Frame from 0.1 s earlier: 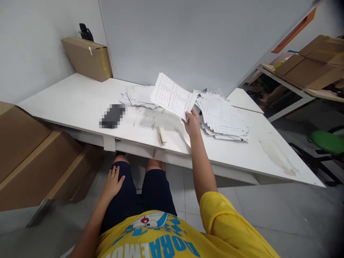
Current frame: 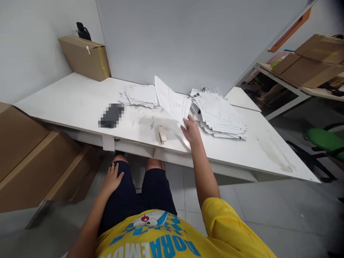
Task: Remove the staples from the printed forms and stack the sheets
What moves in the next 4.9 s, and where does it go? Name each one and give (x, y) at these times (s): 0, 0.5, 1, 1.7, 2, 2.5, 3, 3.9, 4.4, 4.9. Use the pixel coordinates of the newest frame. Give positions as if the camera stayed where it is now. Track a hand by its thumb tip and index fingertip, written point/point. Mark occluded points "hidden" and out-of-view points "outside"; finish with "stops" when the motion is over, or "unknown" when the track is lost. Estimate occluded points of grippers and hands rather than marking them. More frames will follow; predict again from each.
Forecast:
cream stapler: (162, 134) (162, 134) (163, 135) (165, 137) (161, 137) (162, 134) (161, 137) (158, 141) stops
four-panel printed form set: (173, 102) (181, 161) (183, 158) (183, 158) (182, 156) (239, 119) (232, 116) (228, 122) stops
left hand: (122, 172)/(117, 164) (148, 142)/(152, 138) (168, 131)/(171, 130) (168, 130)/(170, 134) (166, 129)/(169, 130) (162, 124)/(167, 128) (163, 130)/(166, 130) (161, 131)/(160, 136) (161, 127)/(164, 130) (161, 126)/(165, 128)
right hand: (183, 119)/(182, 115) (202, 165)/(203, 157) (204, 162)/(206, 154) (204, 161)/(205, 154) (203, 156)/(204, 149) (237, 140)/(241, 136) (233, 123)/(241, 126) (158, 108)/(158, 104) (167, 105)/(164, 105) (162, 108)/(160, 108)

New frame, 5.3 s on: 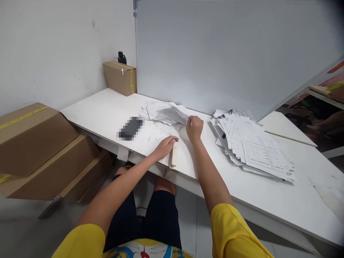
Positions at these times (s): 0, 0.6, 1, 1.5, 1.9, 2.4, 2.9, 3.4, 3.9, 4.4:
four-panel printed form set: (176, 113) (188, 128) (188, 123) (191, 123) (188, 123) (189, 121) (184, 192) (193, 191) (197, 193) (200, 190)
left hand: (173, 139)/(177, 140) (176, 125)/(167, 113) (177, 120)/(170, 110) (175, 119)/(171, 112) (177, 118)/(172, 112) (176, 115)/(172, 116) (180, 152)/(185, 148) (181, 152)/(187, 147) (179, 154)/(189, 147) (172, 175)/(186, 158)
right hand: (189, 119)/(186, 120) (210, 124)/(206, 122) (215, 121)/(216, 118) (210, 126)/(214, 122) (204, 129)/(202, 124) (201, 132)/(202, 130) (205, 210)/(201, 201) (217, 211)/(213, 200) (221, 212)/(218, 202) (223, 207)/(218, 199)

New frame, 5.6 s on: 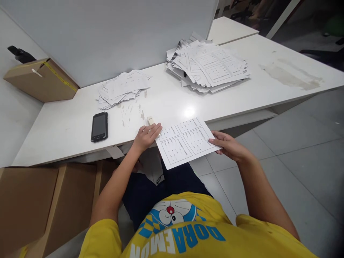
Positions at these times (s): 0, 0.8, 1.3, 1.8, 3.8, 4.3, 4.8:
four-panel printed form set: (185, 141) (227, 64) (219, 72) (220, 68) stops
lightly printed form set: hidden hidden hidden (125, 86) (146, 81) (148, 85) (148, 87)
left hand: (156, 133)/(163, 127) (160, 134)/(161, 122) (140, 113)/(137, 104) (124, 97)/(125, 98) (136, 88)/(132, 88) (135, 89)/(130, 90) (137, 90)/(133, 90)
right hand: (207, 140)/(202, 137) (232, 81)/(237, 84) (226, 76)/(223, 85) (203, 80)/(204, 89) (160, 82)/(158, 77) (162, 83)/(160, 69) (160, 82)/(160, 70)

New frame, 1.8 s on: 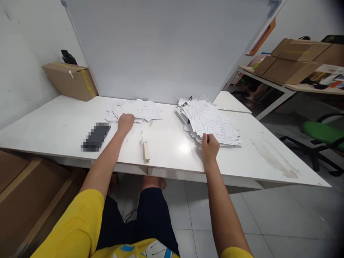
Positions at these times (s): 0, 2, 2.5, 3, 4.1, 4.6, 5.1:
lightly printed form set: (140, 110) (158, 114) (159, 118) (158, 119) (155, 120) (153, 120) (166, 114)
left hand: (134, 118)/(135, 119) (148, 117)/(145, 115) (147, 117)/(143, 116) (149, 119)/(145, 117) (142, 116)/(137, 118) (140, 114)/(135, 115) (151, 151)/(153, 153)
right hand: (205, 134)/(204, 141) (169, 120)/(170, 115) (171, 121)/(173, 109) (170, 119)/(173, 110) (168, 123)/(166, 119) (168, 123)/(167, 118) (175, 118)/(173, 113)

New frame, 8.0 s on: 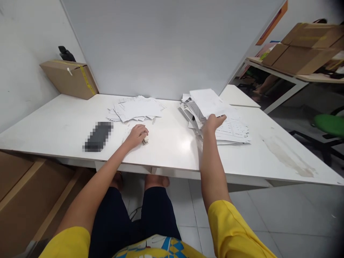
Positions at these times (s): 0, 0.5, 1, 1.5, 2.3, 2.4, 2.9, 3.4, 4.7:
blank-backed white sheet set: hidden (144, 108) (153, 114) (168, 107) (152, 105) (153, 104) (157, 111) (157, 114) (160, 111)
left hand: (145, 133)/(147, 136) (137, 120)/(135, 113) (140, 116)/(143, 116) (136, 120)/(138, 115) (144, 107)/(148, 107) (147, 109)/(150, 108) (147, 112)/(143, 109) (149, 115)/(146, 113) (146, 118)/(146, 117)

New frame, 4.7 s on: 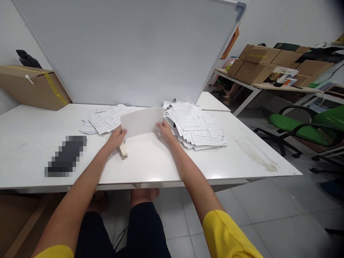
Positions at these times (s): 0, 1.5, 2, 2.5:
blank-backed white sheet set: (142, 121) (144, 121) (145, 120) (152, 112)
right hand: (156, 123)/(156, 122) (158, 123)/(157, 122) (158, 123)/(157, 123) (165, 122)/(164, 119)

